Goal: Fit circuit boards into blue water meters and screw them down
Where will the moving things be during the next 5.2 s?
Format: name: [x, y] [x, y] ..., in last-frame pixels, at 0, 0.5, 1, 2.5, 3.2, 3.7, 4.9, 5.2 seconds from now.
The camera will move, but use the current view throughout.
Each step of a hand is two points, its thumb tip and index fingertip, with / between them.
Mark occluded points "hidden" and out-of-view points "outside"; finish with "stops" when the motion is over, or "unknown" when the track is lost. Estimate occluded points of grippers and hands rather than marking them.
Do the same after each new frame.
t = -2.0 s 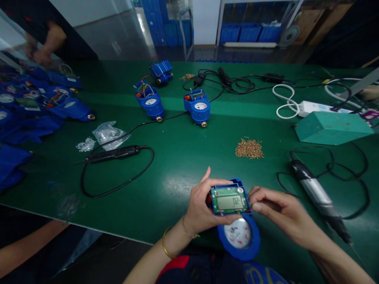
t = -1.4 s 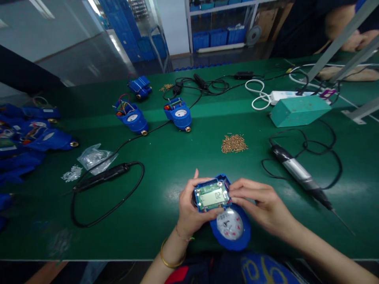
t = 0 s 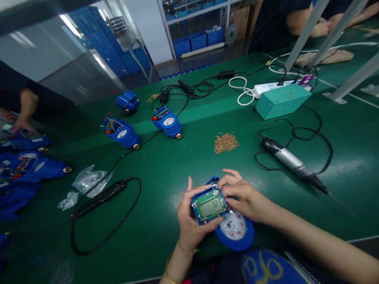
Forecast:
blue water meter: [230, 216] [230, 216] [228, 219] [228, 221] [231, 219] [225, 220] [221, 219] [219, 219]
green circuit board with LCD: [210, 206] [214, 207] [220, 205] [221, 197] [222, 195] [217, 196] [213, 196] [212, 196]
left hand: [224, 218]/[206, 189] [229, 221]/[211, 192] [235, 221]/[213, 193] [237, 213]/[214, 186] [234, 210]/[214, 185] [231, 206]/[214, 184] [226, 206]/[210, 185] [225, 206]/[208, 185]
right hand: [220, 199]/[225, 206] [218, 194]/[216, 201] [221, 198]/[219, 204] [235, 190]/[228, 183] [236, 198]/[231, 176] [242, 211]/[235, 193] [236, 203]/[224, 194] [230, 208]/[219, 190]

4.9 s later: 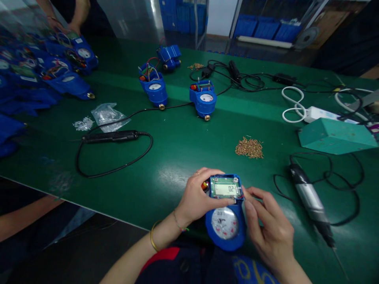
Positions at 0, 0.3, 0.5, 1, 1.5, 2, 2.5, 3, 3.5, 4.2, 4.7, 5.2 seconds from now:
blue water meter: [225, 212] [225, 211] [225, 210] [226, 210] [228, 211] [229, 210] [229, 210] [231, 211] [231, 211] [231, 213] stops
green circuit board with LCD: [226, 188] [225, 187] [224, 186] [224, 186] [226, 187] [227, 187] [227, 187] [229, 187] [228, 187] [230, 190] stops
left hand: [236, 204]/[227, 176] [236, 203]/[225, 176] [236, 201]/[224, 175] [235, 200]/[225, 175] [237, 201]/[227, 176] [237, 201]/[228, 176] [236, 200]/[228, 176] [236, 200]/[228, 175] [238, 202]/[229, 176] [241, 205]/[231, 179] [233, 209]/[235, 176] [232, 213]/[233, 178]
right hand: [247, 206]/[240, 192] [238, 207]/[240, 186] [233, 202]/[238, 177] [233, 196]/[225, 175] [232, 189]/[230, 178] [234, 191]/[228, 178] [262, 193]/[260, 186] [253, 199]/[247, 193] [247, 199]/[244, 194] [247, 197]/[243, 195] [250, 198]/[244, 192] [249, 200]/[244, 190]

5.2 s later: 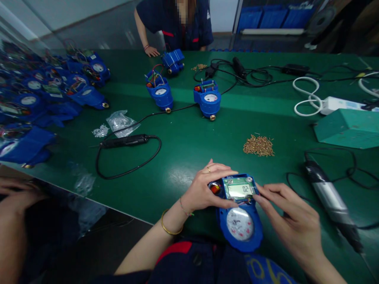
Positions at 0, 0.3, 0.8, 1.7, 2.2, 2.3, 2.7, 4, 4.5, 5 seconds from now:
left hand: [240, 211]/[239, 176] [244, 210]/[242, 170] [243, 204]/[240, 169] [234, 193]/[233, 179] [231, 194]/[230, 180] [231, 194]/[230, 180] [230, 193]/[228, 178] [235, 196]/[232, 178] [236, 197]/[234, 180] [238, 194]/[234, 180]
right hand: [257, 198]/[251, 188] [258, 195]/[255, 196] [260, 189]/[261, 199] [252, 192]/[249, 180] [254, 196]/[247, 178] [253, 202]/[248, 178] [245, 198]/[245, 178] [241, 194]/[245, 198] [240, 195]/[241, 195] [250, 203]/[240, 187]

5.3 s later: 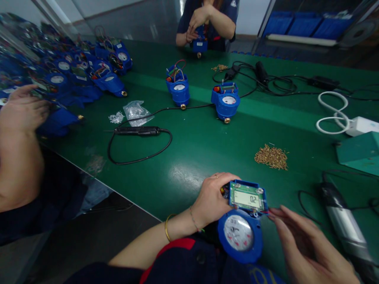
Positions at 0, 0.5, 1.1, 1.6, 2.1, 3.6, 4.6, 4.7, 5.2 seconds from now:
blue water meter: [240, 221] [241, 221] [241, 222] [241, 223] [243, 222] [248, 225] [250, 227] stops
green circuit board with LCD: [247, 198] [247, 198] [246, 199] [246, 199] [247, 200] [251, 202] [253, 203] stops
left hand: [245, 201]/[244, 187] [245, 201]/[244, 187] [241, 199]/[243, 187] [239, 197]/[245, 187] [234, 207]/[242, 183] [256, 223]/[255, 187] [254, 232]/[257, 190] [256, 225]/[255, 190] [256, 226]/[254, 190]
right hand: [271, 221]/[278, 205] [260, 213]/[258, 207] [260, 212]/[275, 192] [238, 205]/[254, 172] [239, 206]/[247, 177] [271, 216]/[251, 179] [262, 217]/[259, 189] [263, 217]/[260, 189] [263, 221]/[260, 189]

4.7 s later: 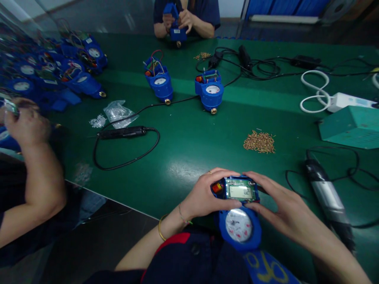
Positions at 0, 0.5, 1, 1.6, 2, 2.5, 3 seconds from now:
small brass screw: hidden hidden hidden hidden [255, 154] [238, 170] [231, 176]
right hand: [251, 202]/[246, 176] [251, 205]/[247, 176] [249, 207]/[247, 180] [260, 150]/[260, 153] [256, 154]/[257, 157] [235, 170]/[243, 176] [230, 174]/[240, 180]

